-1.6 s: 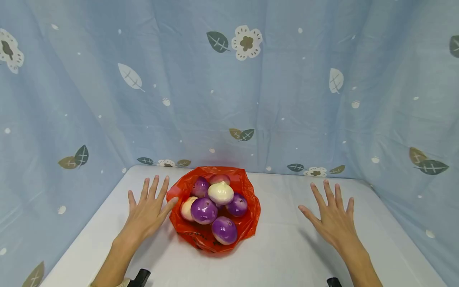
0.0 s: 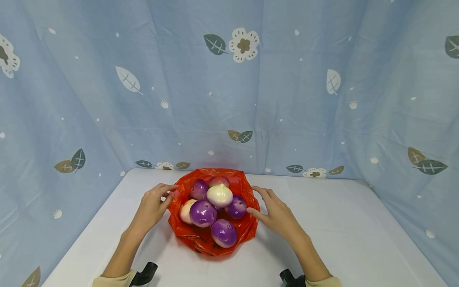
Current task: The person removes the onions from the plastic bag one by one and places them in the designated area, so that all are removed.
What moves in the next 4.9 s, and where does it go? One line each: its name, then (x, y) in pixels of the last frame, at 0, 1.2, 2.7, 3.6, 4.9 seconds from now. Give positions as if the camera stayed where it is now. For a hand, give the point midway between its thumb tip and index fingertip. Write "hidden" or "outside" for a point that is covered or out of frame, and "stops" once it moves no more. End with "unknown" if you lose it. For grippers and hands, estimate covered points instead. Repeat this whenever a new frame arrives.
white onion: (219, 195) (219, 195) (232, 195) (253, 192) (268, 192)
right hand: (249, 201) (218, 198) (231, 200) (254, 196) (268, 195)

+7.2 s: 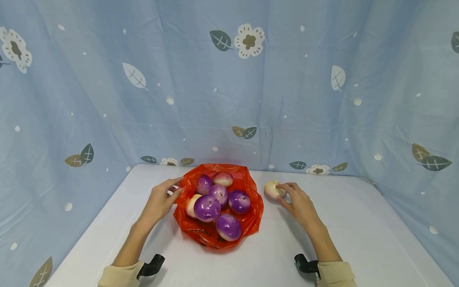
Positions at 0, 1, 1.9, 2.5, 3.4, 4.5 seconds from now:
right hand: (277, 195) (271, 197) (249, 206) (237, 214) (225, 230) (230, 228)

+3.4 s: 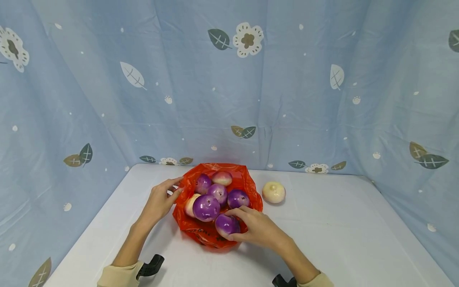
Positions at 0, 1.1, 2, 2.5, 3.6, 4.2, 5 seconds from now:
purple onion with white base: (227, 226) (232, 225) (238, 220) (246, 211) (274, 194) (292, 186) (300, 191)
right hand: (224, 230) (229, 227) (236, 222) (246, 213) (274, 197) (292, 189) (301, 191)

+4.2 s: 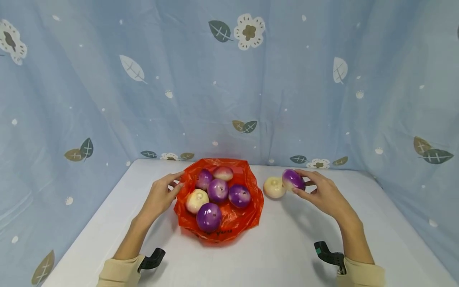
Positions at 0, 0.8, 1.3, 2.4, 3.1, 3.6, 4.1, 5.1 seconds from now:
purple onion with white base: (293, 181) (302, 186) (299, 189) stops
right hand: (294, 184) (302, 187) (299, 190) (301, 187) (278, 192) (256, 196) (248, 197) (238, 194)

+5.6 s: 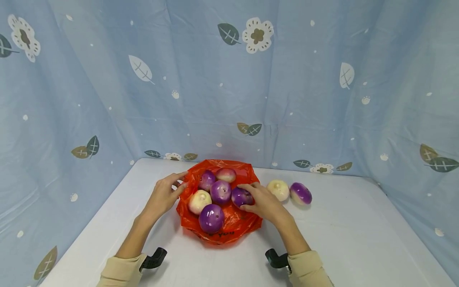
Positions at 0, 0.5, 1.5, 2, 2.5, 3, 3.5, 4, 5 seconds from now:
purple onion: (242, 198) (243, 197) (246, 200) (249, 197) (260, 194) (275, 193) (289, 193) (318, 188) (328, 197)
right hand: (237, 199) (238, 200) (242, 202) (245, 200) (258, 197) (274, 197) (289, 197) (319, 191) (329, 200)

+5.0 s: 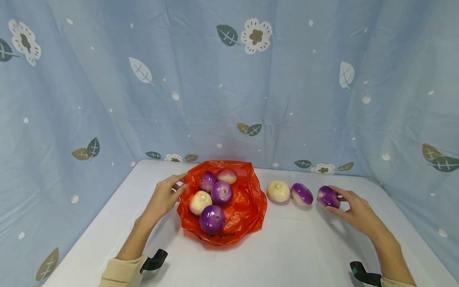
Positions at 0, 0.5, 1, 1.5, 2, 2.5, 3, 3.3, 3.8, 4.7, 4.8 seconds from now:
right hand: (330, 200) (327, 201) (327, 200) (327, 201) (328, 200) (328, 197) (317, 198) (308, 201) (288, 210) (257, 216) (252, 216)

